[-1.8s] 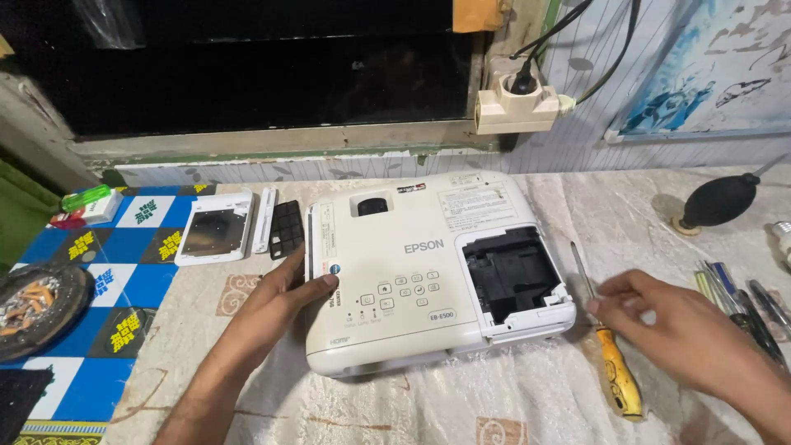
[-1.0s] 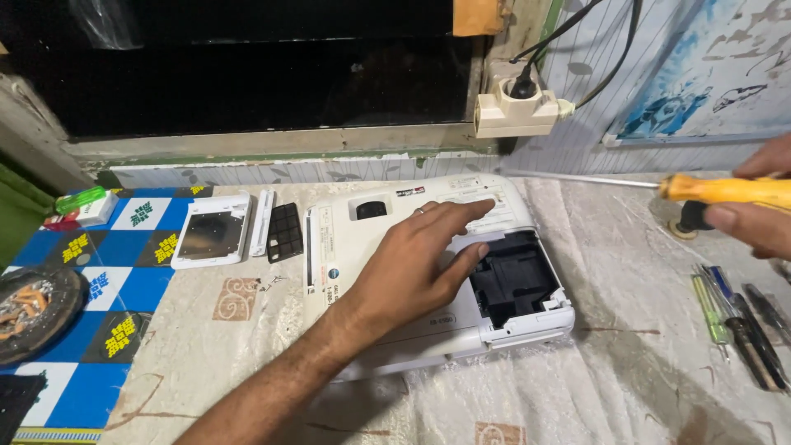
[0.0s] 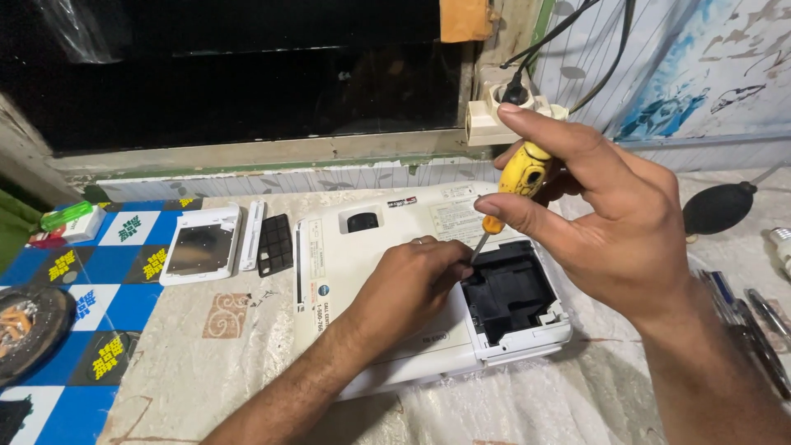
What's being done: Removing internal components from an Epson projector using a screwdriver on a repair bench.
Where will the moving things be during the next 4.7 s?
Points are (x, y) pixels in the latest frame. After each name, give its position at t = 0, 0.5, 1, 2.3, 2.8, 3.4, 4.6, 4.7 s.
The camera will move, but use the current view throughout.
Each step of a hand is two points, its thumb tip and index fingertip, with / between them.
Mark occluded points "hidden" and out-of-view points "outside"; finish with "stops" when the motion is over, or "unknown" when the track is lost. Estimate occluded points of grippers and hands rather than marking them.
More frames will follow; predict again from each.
yellow-handled screwdriver: (496, 220) (494, 207) (477, 203) (501, 202) (499, 193) (500, 196) (491, 199) (493, 198)
left hand: (461, 271)/(468, 268) (460, 274)/(465, 274) (465, 266)/(460, 259) (472, 268)/(464, 264) (468, 267)/(467, 258) (465, 267)/(461, 262) (460, 269)/(461, 259) (445, 277)/(461, 263)
right hand: (482, 207)/(509, 118) (455, 212)/(493, 128) (472, 168)/(467, 125) (519, 151)/(507, 157) (513, 145)/(503, 163) (519, 136)/(511, 134) (502, 143)/(489, 138) (493, 145)/(490, 134)

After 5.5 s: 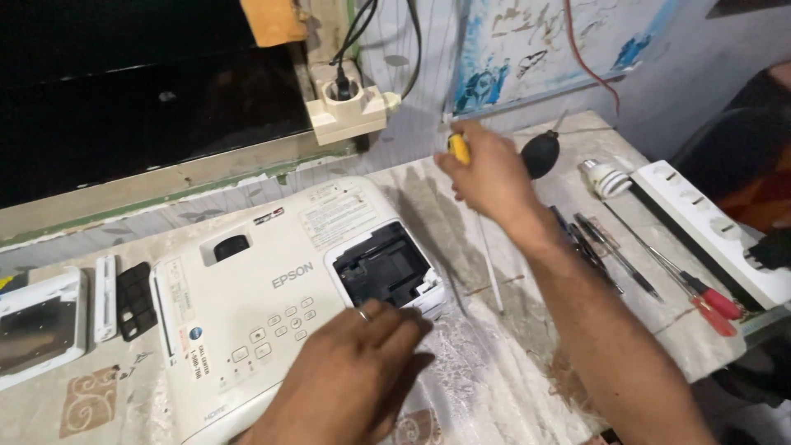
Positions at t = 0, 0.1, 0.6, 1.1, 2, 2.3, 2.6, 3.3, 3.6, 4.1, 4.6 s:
yellow-handled screwdriver: (473, 198) (460, 218) (449, 241) stops
dark curved tweezers: hidden hidden hidden hidden (599, 252) (598, 252) (596, 215) (399, 322) (345, 271) (336, 208) (335, 235)
small translucent green screwdriver: (553, 246) (553, 246) (553, 246) (557, 247) (515, 257) stops
left hand: (430, 357)/(424, 334) (458, 388)/(443, 370) (461, 418)/(458, 411) (464, 416)/(461, 406) (469, 406)/(462, 405) (469, 410)/(464, 405) (473, 415)/(465, 410) (366, 285)/(368, 288) (329, 256)/(333, 258) (315, 263)/(317, 258) (288, 292)/(294, 286)
right hand: (439, 155)/(453, 125) (435, 179)/(451, 155) (430, 197)/(444, 182) (560, 242)/(576, 240) (575, 248)/(589, 250) (579, 247)/(589, 253) (585, 198)/(601, 203) (400, 295)/(408, 270) (399, 274)/(383, 245) (365, 181)/(358, 186) (349, 237)/(352, 232)

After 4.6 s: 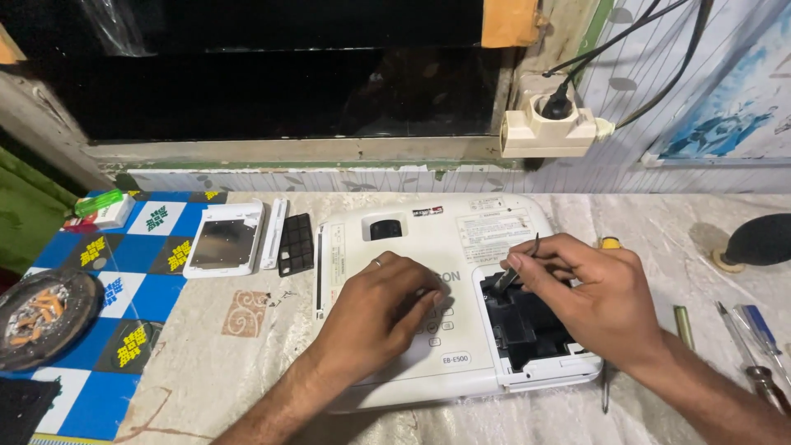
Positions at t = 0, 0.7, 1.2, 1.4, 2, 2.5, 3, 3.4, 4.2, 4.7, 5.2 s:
yellow-handled screwdriver: (609, 250) (609, 250) (609, 250) (609, 250) (609, 250) (609, 250) (662, 290) (772, 310) (566, 237) (563, 233) (580, 234)
dark curved tweezers: (517, 266) (523, 262) (527, 256) (531, 271) (733, 316) (751, 343) stops
left hand: (436, 297)/(440, 292) (438, 296)/(442, 293) (439, 295)/(444, 295) (437, 294)/(444, 294) (439, 300)/(440, 297) (438, 302)/(439, 300) (437, 299)/(440, 293) (495, 316)/(499, 271) (463, 295)/(485, 280) (457, 300)/(486, 276) (483, 288)/(483, 287)
right hand: (515, 265)/(517, 259) (508, 263)/(508, 257) (499, 270)/(503, 263) (506, 277)/(498, 270) (688, 291)/(716, 307) (634, 265)/(658, 281) (630, 255)/(654, 212) (616, 215)/(679, 123) (505, 219)/(538, 136) (509, 215)/(547, 139) (509, 209)/(546, 155)

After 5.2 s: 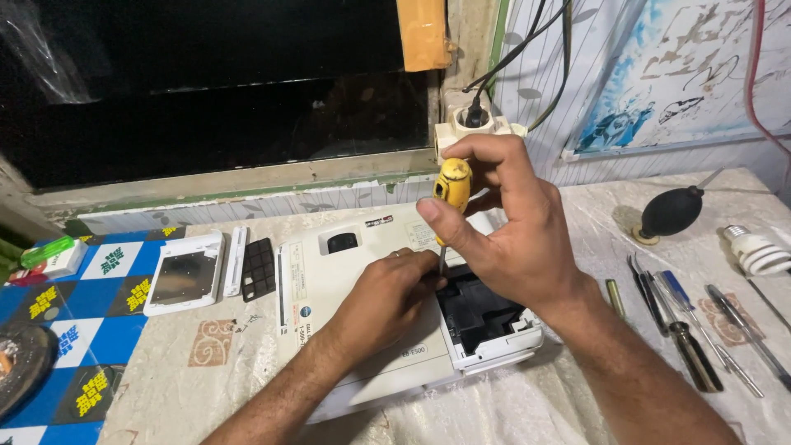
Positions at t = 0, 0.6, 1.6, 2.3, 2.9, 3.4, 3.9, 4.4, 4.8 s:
yellow-handled screwdriver: (449, 208) (456, 193) (442, 201) (420, 210) (434, 201) (433, 223) (546, 243) (521, 278) (543, 295)
left hand: (433, 284)/(433, 283) (451, 298)/(441, 275) (454, 367)/(471, 352) (450, 364)/(466, 357) (448, 369)/(465, 359) (465, 371)/(465, 354) (412, 359)/(421, 323) (400, 400)/(410, 326) (407, 394)/(414, 329)
right hand: (429, 204)/(453, 157) (450, 189)/(455, 167) (435, 200)/(437, 181) (423, 196)/(412, 180) (427, 181)/(443, 173) (437, 183)/(440, 155) (617, 141)/(611, 122) (556, 177)/(567, 152) (562, 189)/(574, 159)

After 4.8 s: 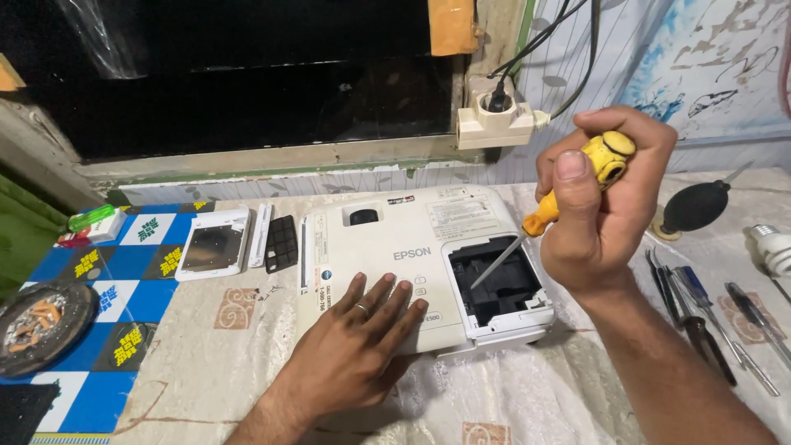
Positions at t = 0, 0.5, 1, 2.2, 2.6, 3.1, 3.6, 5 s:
yellow-handled screwdriver: (538, 222) (508, 240) (499, 232) (532, 207) (529, 197) (518, 197) (519, 193) (521, 202)
left hand: (414, 362)/(424, 301) (412, 359)/(421, 309) (411, 355)/(421, 312) (457, 350)/(448, 289) (458, 340)/(448, 284) (460, 338)/(448, 285) (459, 339)/(450, 285) (455, 352)/(462, 294)
right hand: (571, 157)/(585, 130) (517, 188)/(530, 160) (472, 221)/(492, 194) (572, 158)/(519, 216) (566, 152)/(522, 211) (550, 157)/(511, 212) (553, 151)/(514, 201) (534, 160)/(511, 205)

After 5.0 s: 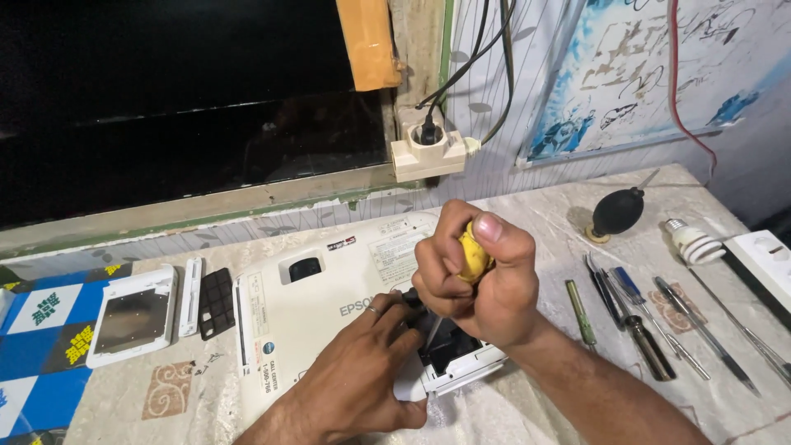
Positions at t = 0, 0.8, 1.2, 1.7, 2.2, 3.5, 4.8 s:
yellow-handled screwdriver: (466, 266) (462, 259) (447, 276) (424, 274) (420, 325) (516, 291) (504, 296)
left hand: (422, 407)/(421, 342) (425, 409)/(416, 352) (425, 410)/(421, 337) (427, 413)/(417, 344) (430, 353)/(423, 335) (441, 393)/(425, 371) unknown
right hand: (472, 224)/(456, 267) (460, 238)/(459, 284) (458, 236)/(440, 273) (431, 236)/(423, 281) (437, 247)/(410, 249) (521, 323)/(532, 335) (502, 345)/(503, 336)

